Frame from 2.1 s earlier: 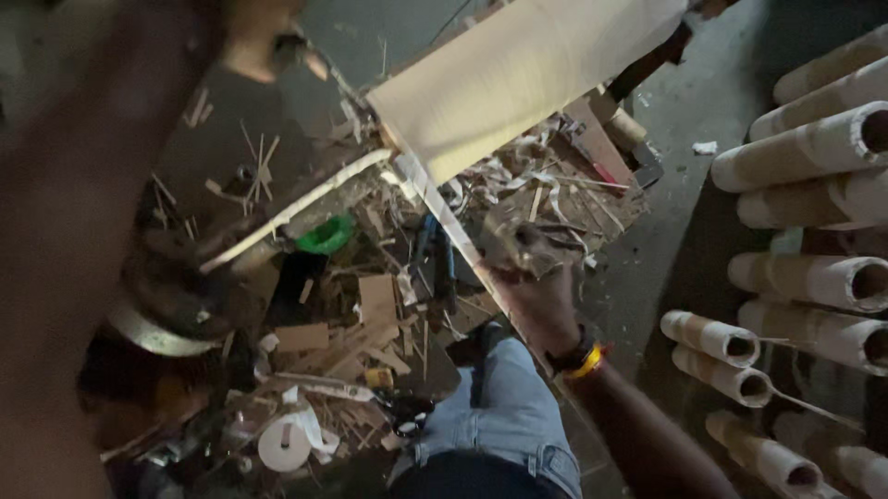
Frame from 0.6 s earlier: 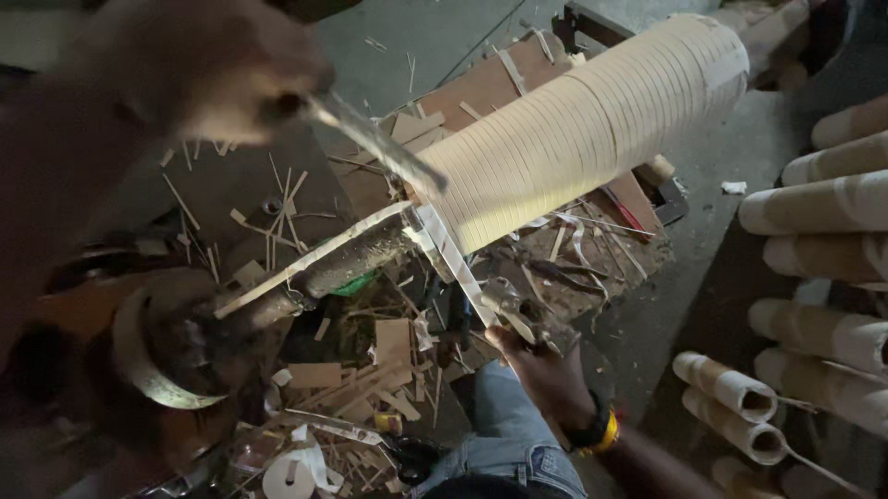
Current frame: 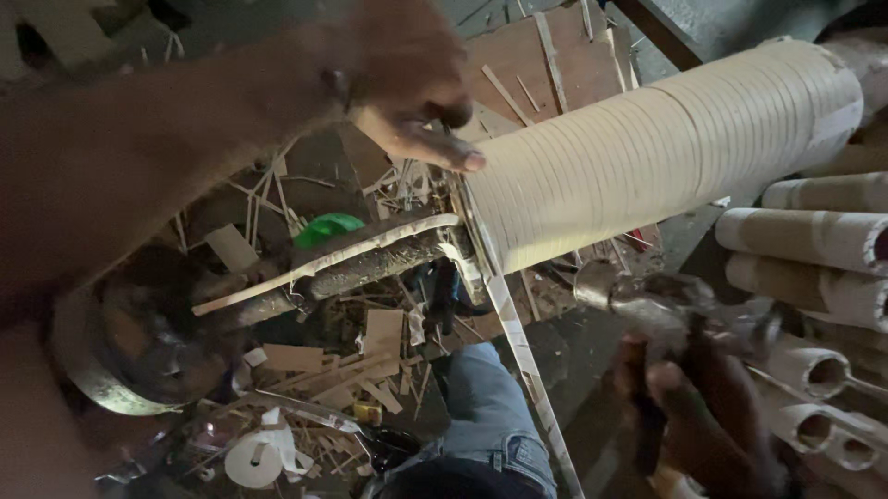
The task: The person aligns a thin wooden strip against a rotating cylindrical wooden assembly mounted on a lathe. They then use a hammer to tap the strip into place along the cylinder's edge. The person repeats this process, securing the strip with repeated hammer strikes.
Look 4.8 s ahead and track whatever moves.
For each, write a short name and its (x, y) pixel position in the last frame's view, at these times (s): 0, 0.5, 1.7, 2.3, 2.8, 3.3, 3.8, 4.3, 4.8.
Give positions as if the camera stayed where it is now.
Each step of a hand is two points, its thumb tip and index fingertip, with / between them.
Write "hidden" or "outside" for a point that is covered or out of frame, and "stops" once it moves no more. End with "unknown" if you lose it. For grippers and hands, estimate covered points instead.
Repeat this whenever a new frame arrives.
ball-peen hammer: (666, 340) (635, 315) (706, 331) (660, 340) (704, 325) (542, 276) (575, 267) (594, 299) (542, 346)
flat metal bar: (465, 201) (497, 212) (491, 217) (504, 226) (480, 137) (424, 249) (388, 320) (364, 369) (348, 377)
long thin pale strip: (524, 358) (524, 358) (524, 358) (524, 358) (524, 358) (524, 358) (524, 358) (524, 358) (507, 345)
left hand: (469, 174)/(397, 120) (490, 187)/(420, 127) (483, 198)/(412, 142) (497, 206)/(424, 149) (496, 179)/(430, 123) outside/(108, 72) outside/(72, 234) (357, 404)/(334, 394) (412, 380)/(411, 357)
right hand: (664, 370)/(639, 347) (653, 329)/(634, 319) (748, 349)/(703, 324) (581, 348)/(587, 305) (614, 321)/(613, 269) (555, 296)/(552, 256) (566, 292)/(563, 264) (578, 321)/(574, 302) (516, 359)/(518, 349)

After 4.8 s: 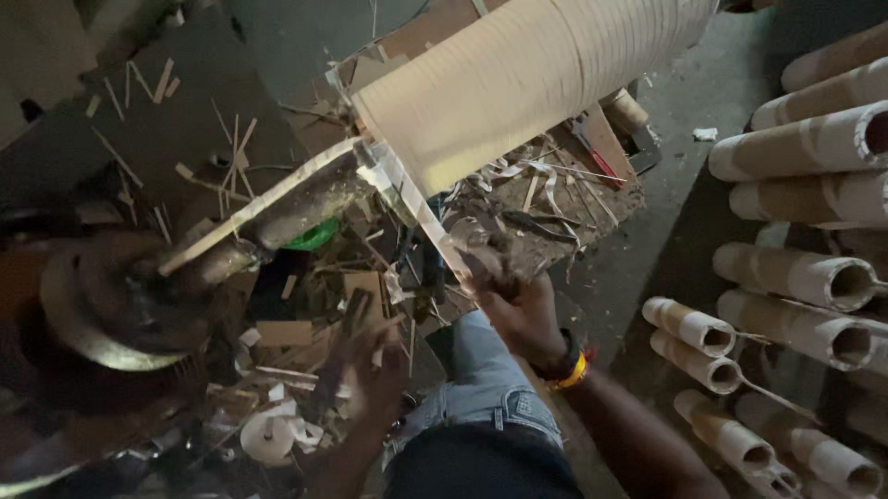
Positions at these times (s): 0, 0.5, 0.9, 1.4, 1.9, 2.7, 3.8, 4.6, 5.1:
ball-peen hammer: (499, 266) (498, 263) (511, 231) (515, 259) (510, 278) (502, 284) (475, 260) (468, 251) (460, 229)
long thin pale strip: (458, 266) (441, 236) (451, 230) (494, 299) (483, 295) (482, 304) (465, 288) (457, 276) (447, 260)
strip-wound cylinder on shaft: (534, 69) (534, 69) (534, 69) (534, 69) (541, 65) (533, 66) (501, 95) (499, 89) (538, 50)
left hand: (393, 332)/(392, 314) (430, 224)/(450, 237) (437, 207)/(453, 214) (436, 191)/(443, 192) (416, 187)/(409, 183) (405, 191)/(407, 193) (370, 145)/(344, 116) (344, 147)/(330, 123) (351, 113)/(349, 92)
right hand: (476, 283)/(477, 274) (471, 278)/(469, 241) (491, 250)/(487, 221) (499, 275)/(497, 271) (488, 282)/(491, 287) (479, 287)/(480, 296) (454, 274)/(451, 273) (451, 261)/(448, 251) (446, 247)/(446, 244)

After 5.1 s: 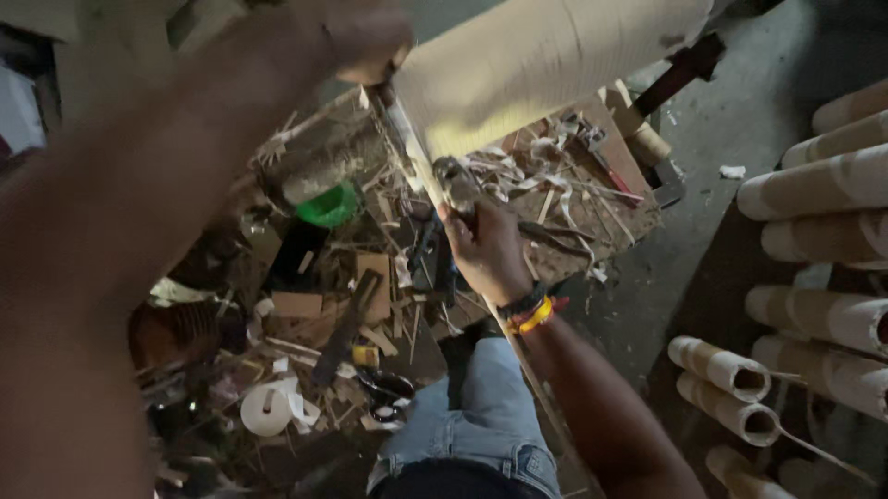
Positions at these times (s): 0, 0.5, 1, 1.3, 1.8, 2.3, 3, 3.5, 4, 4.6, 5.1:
ball-peen hammer: (462, 198) (477, 211) (454, 55) outside (444, 77) (431, 87) (594, 200) (581, 207) (571, 103) outside (425, 19)
flat metal bar: (347, 326) (347, 326) (347, 326) (347, 326) (347, 326) (347, 326) (371, 329) (381, 311) (430, 171) stops
long thin pale strip: (443, 208) (456, 225) stops
strip-wound cylinder on shaft: (548, 58) (548, 46) (544, 20) (533, 26) (535, 28) (547, 34) (549, 13) stops
left hand: (374, 96)/(375, 79) (395, 53)/(379, 34) (296, 122)/(289, 157) (293, 130)/(291, 156) (290, 131)/(289, 148) (287, 136)/(287, 146) (369, 351)/(342, 335) (389, 353)/(368, 331) (435, 183)/(450, 210) (436, 183)/(450, 191) (440, 185)/(447, 199)
right hand: (448, 213)/(449, 213) (461, 229)/(457, 221) (468, 68)/(468, 71) (429, 17)/(422, 34) (460, 90)/(459, 87) (428, 90)/(443, 89) (612, 179)/(581, 196) (596, 196)/(566, 192) (567, 98)/(550, 105) (418, 21)/(419, 17) (452, 31)/(463, 39)

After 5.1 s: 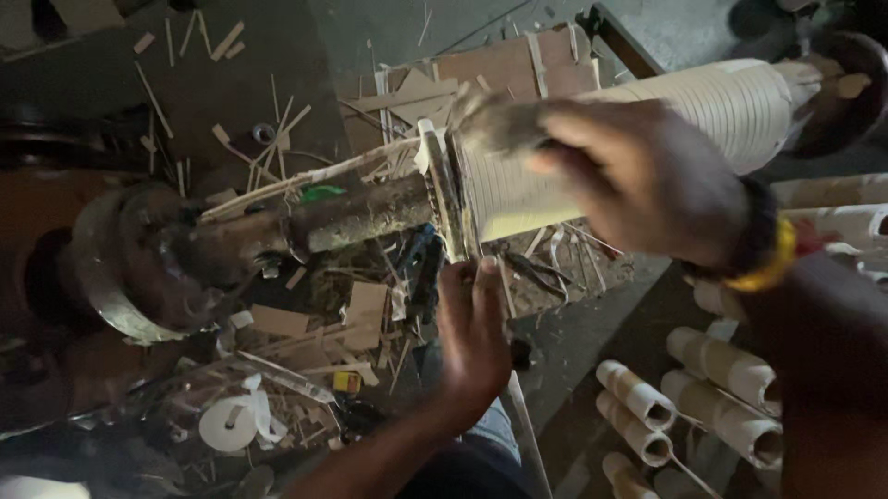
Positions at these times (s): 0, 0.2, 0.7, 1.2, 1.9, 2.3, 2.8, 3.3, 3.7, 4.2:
ball-peen hammer: (534, 132) (548, 151) (597, 121) (593, 132) (575, 160) (505, 199) (597, 199) (509, 204) (526, 208) (585, 330)
flat metal bar: (469, 233) (468, 240) (387, 154) (437, 204) (472, 226) (475, 238) (468, 248) (290, 329) (325, 395) (334, 375)
left hand: (485, 275)/(483, 280) (488, 283)/(481, 285) (434, 283)/(399, 209) (483, 322)/(433, 248) (499, 323)/(478, 267) (500, 322)/(477, 272) (489, 350)/(475, 326) (363, 405)/(325, 386) (345, 433)/(326, 407) (331, 398)/(320, 381)
right hand: (563, 161)/(568, 164) (565, 182)/(567, 180) (592, 155)/(576, 134) (581, 164)/(583, 158) (569, 183)/(551, 140) (539, 218)/(538, 193) (571, 220)/(560, 199) (510, 224)/(508, 188) (513, 234)/(511, 204) (561, 322)/(574, 328)

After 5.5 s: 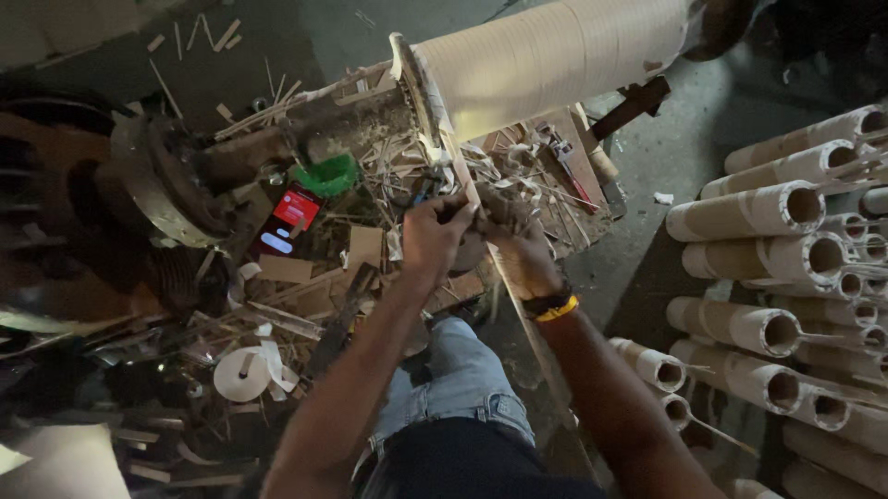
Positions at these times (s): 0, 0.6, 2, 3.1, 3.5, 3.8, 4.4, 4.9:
ball-peen hammer: (505, 218) (502, 222) (483, 206) (488, 195) (541, 166) (494, 65) (452, 54) (534, 69)
flat metal bar: (339, 320) (339, 320) (339, 320) (339, 320) (339, 320) (339, 320) (355, 320) (310, 299)
long thin pale strip: (486, 236) (481, 234) (462, 206) (470, 214) (473, 233) stops
strip-wound cylinder on shaft: (552, 58) (550, 67) (519, 90) (559, 50) (552, 28) stops
left hand: (471, 207)/(469, 204) (444, 123)/(443, 115) (398, 64)/(396, 70) (412, 55)/(409, 49) (370, 121)/(365, 87) (364, 267)/(353, 245) (366, 340)/(334, 314) (352, 339)/(345, 322)
right hand: (484, 233)/(480, 194) (473, 223)/(470, 216) (452, 212)/(454, 210) (460, 208)/(466, 195) (531, 185)/(524, 155) (492, 85)/(476, 56) (462, 71)/(469, 68) (534, 90)/(515, 75)

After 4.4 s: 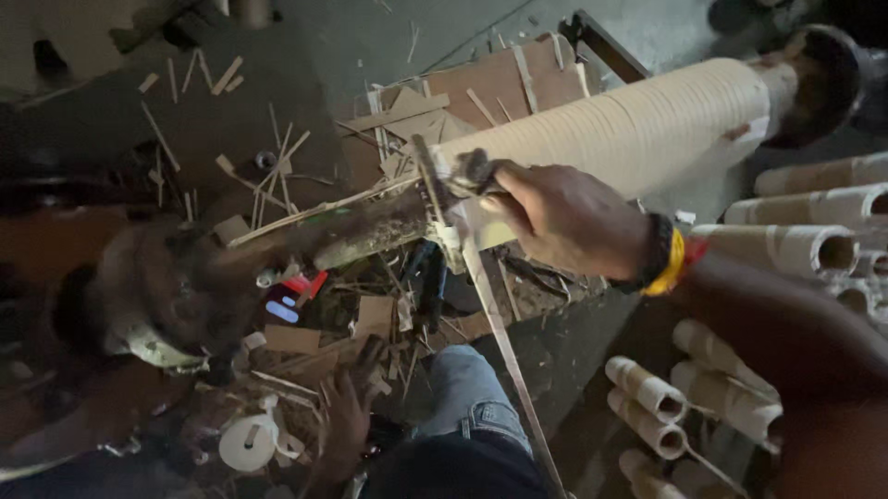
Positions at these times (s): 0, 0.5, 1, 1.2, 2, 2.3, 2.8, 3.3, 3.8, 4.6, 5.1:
ball-peen hammer: (486, 180) (578, 192) (594, 201) (611, 181) (553, 69) (501, 11) (477, 19) (472, 88) (558, 67) (480, 113) (552, 122)
flat metal bar: (361, 371) (316, 367) (364, 333) (433, 255) (419, 172) (361, 180) (317, 212) (347, 217) (456, 197) (446, 207) (452, 231)
left hand: (372, 392)/(340, 363) (358, 409)/(351, 389) (401, 409)/(366, 342) (450, 343)/(392, 263) (444, 251)/(403, 190) (392, 255)/(345, 198) (338, 271)/(294, 223) (373, 279)/(340, 239) (483, 262)/(465, 225) (468, 287)/(453, 234) (480, 326)/(464, 271)
right hand: (497, 205)/(504, 195) (576, 219)/(555, 193) (591, 227)/(572, 167) (615, 229)/(599, 177) (572, 115)/(548, 80) (529, 33)/(516, 58) (496, 95)/(498, 97) (480, 101)/(458, 74) (582, 106)/(555, 72) (511, 139)/(473, 98) (574, 164)/(558, 97)

